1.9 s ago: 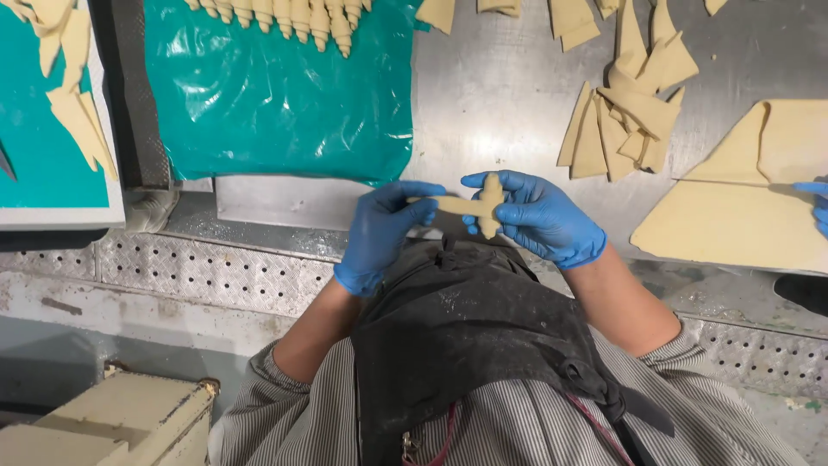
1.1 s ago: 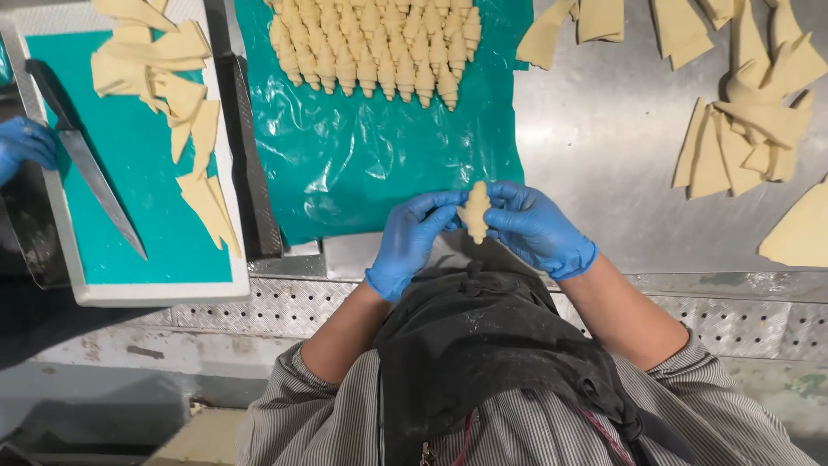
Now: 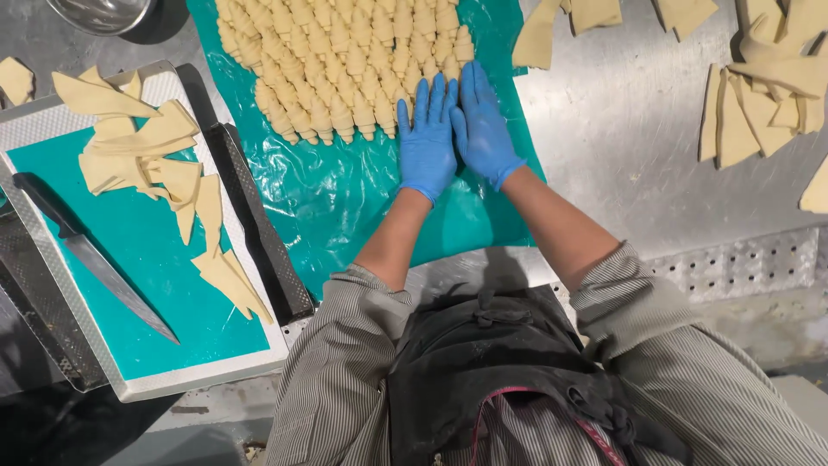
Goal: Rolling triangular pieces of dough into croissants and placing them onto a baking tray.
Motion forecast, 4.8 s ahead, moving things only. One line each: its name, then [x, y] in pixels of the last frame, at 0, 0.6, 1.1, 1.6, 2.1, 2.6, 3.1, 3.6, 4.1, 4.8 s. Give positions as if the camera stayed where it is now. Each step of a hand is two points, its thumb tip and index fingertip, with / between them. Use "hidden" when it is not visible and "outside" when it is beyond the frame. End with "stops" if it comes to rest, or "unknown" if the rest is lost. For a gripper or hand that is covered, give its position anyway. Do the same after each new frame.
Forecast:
rolled dough croissant: [448, 120] [432, 148] stops
croissant dough triangle: hidden hidden [730, 96] [611, 200] [544, 244] [550, 221] [550, 215] [530, 205] [522, 191] [532, 206]
croissant dough triangle: hidden hidden hidden hidden [575, 259] [675, 159] [682, 148] stops
left hand: [448, 125]/[449, 80] [438, 216]/[466, 201] [494, 238]/[513, 224] [600, 259]/[582, 218] [559, 258]/[561, 250] [536, 238]/[541, 231] [533, 244]/[531, 234] [555, 274]/[557, 232] [553, 283]/[555, 237] [525, 252]/[526, 241]
right hand: [455, 108]/[471, 64] [644, 110]/[645, 105] [745, 111]/[761, 91] [626, 178]/[634, 175] [570, 262]/[563, 235] [706, 145]/[699, 147] [570, 184]/[540, 193] [523, 191]/[512, 192] [512, 132]/[509, 131] [543, 250]/[542, 239]

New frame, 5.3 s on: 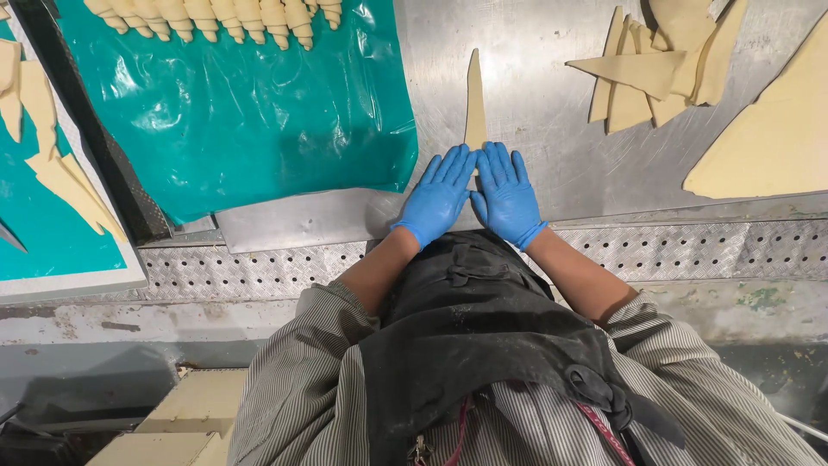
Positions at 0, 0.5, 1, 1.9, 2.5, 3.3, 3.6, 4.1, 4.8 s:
croissant dough triangle: [475, 119] [476, 115] [460, 123] [504, 178] [516, 185] [501, 175] [486, 164] [452, 45] hidden
left hand: [465, 193]/[473, 154] [461, 177]/[450, 134] [438, 174]/[424, 137] [451, 193]/[462, 172] [456, 196]/[466, 171] [454, 177]/[464, 156] [444, 163]/[457, 150] [406, 27]/outside [426, 42]/outside
right hand: [474, 196]/[483, 156] [469, 189]/[470, 149] [466, 138]/[455, 111] [523, 185]/[503, 147] [525, 202]/[503, 158] [503, 188]/[479, 147] [493, 179]/[472, 140] [456, 58]/[453, 23] [484, 14]/outside

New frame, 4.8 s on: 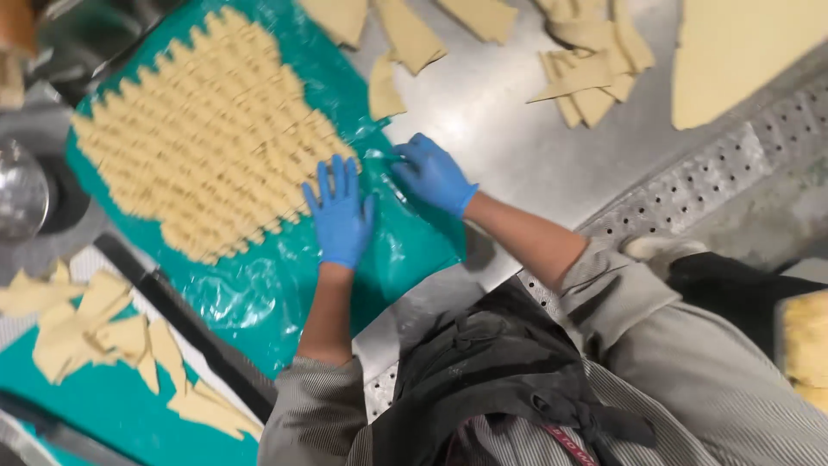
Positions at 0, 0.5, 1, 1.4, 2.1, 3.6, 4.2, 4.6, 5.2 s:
croissant dough triangle: [580, 78] [524, 107] [450, 132] [414, 194] [408, 210] [427, 194] [432, 201] [423, 193] [421, 184]
left hand: [372, 198]/[350, 160] [379, 229]/[361, 203] [412, 203]/[390, 171] [412, 205]/[413, 192] [354, 203]/[347, 192] [452, 258]/[448, 230] [433, 244]/[438, 231] [435, 246]/[428, 223] [438, 244]/[429, 216]
right hand: [400, 165]/[396, 149] [532, 103]/[530, 96] [449, 143]/[453, 132] [418, 173]/[416, 164] [399, 202]/[397, 200] [433, 189]/[428, 178] [465, 235]/[454, 223] [460, 259]/[444, 235] [451, 251]/[436, 219]

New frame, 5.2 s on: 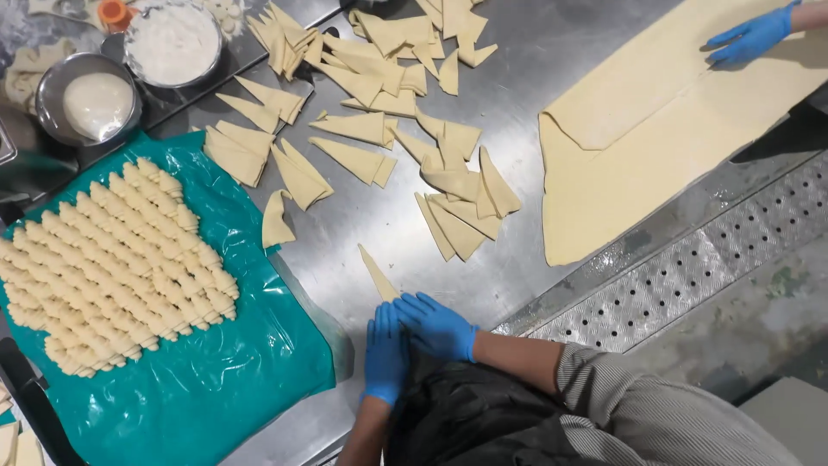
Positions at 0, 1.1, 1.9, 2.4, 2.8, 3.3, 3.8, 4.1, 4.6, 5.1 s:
croissant dough triangle: [382, 281] [376, 278] [362, 323] [365, 340] [433, 323] [389, 265] [391, 256] [460, 286] [349, 363] [119, 444]
left hand: [407, 338]/[395, 311] [376, 308]/[356, 284] [381, 306]/[384, 285] [379, 314]/[384, 292] [391, 294]/[395, 274] [384, 267]/[390, 253] [402, 256]/[406, 242] [402, 266]/[409, 252] [376, 323]/[372, 284] [273, 382]/[270, 360]
right hand: [414, 345]/[396, 314] [399, 310]/[378, 290] [431, 268]/[415, 261] [431, 290]/[411, 272] [436, 289]/[414, 273] [440, 264]/[420, 244] [441, 256]/[424, 232] [442, 264]/[421, 239] [394, 325]/[375, 315] [282, 372]/[272, 359]

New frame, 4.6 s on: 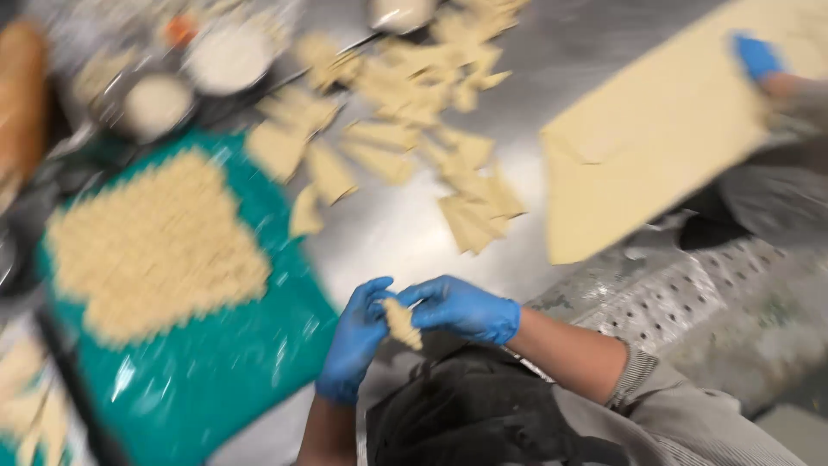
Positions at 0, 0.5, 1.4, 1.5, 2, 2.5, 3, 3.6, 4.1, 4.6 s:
croissant dough triangle: [401, 322] [219, 386] [150, 308] [158, 305] [92, 331] stops
croissant dough triangle: [305, 214] [305, 214] [305, 214] [305, 214] [305, 214] [326, 197] [339, 233] [373, 281] [366, 290] [357, 283]
left hand: [391, 322]/[389, 284] [285, 375]/[282, 354] [184, 320]/[152, 315] [181, 308]/[140, 309] [246, 276]/[210, 267] [328, 213]/[313, 207] [322, 243]/[313, 230] [375, 333]/[356, 315] [432, 355]/[419, 314] [430, 363]/[417, 319]
right hand: [412, 321]/[392, 312] [295, 366]/[285, 353] [379, 305]/[378, 297] [389, 307]/[388, 298] [426, 316]/[424, 306] [452, 316]/[448, 306] [435, 291]/[432, 288] [381, 296]/[373, 306] [369, 286]/[372, 293] [357, 251]/[360, 249]

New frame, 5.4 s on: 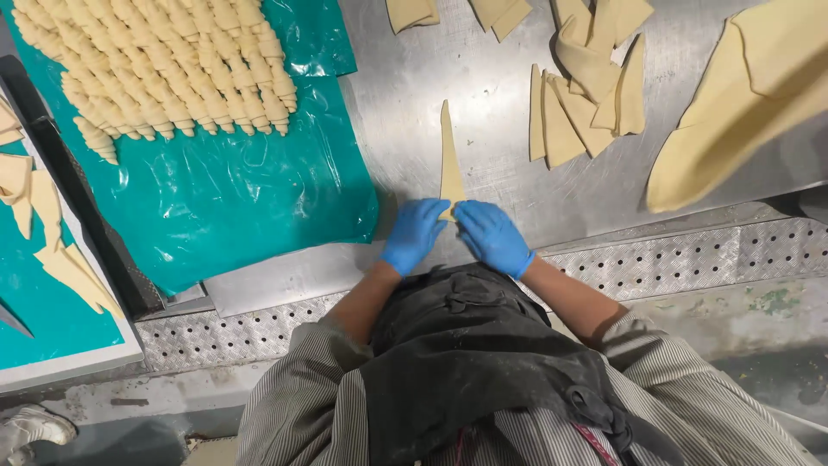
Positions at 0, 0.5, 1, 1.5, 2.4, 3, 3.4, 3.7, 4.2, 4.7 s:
croissant dough triangle: [450, 175] [455, 163] [457, 144] [455, 173] [531, 175] [569, 175] [604, 181] [610, 177] [548, 160] [288, 161]
left hand: [444, 229]/[447, 212] [446, 234]/[451, 202] [431, 209]/[412, 175] [437, 179]/[430, 156] [472, 171]/[481, 158] [504, 163]/[514, 150] [541, 157]/[549, 148] [555, 158]/[564, 144] [505, 156]/[516, 140] [261, 154]/[249, 149]
right hand: [459, 238]/[456, 215] [460, 240]/[460, 202] [450, 217]/[445, 183] [460, 167]/[444, 155] [544, 188]/[516, 154] [578, 191]/[551, 150] [604, 196]/[580, 158] [612, 188]/[587, 151] [553, 170]/[533, 139] [303, 161]/[289, 139]

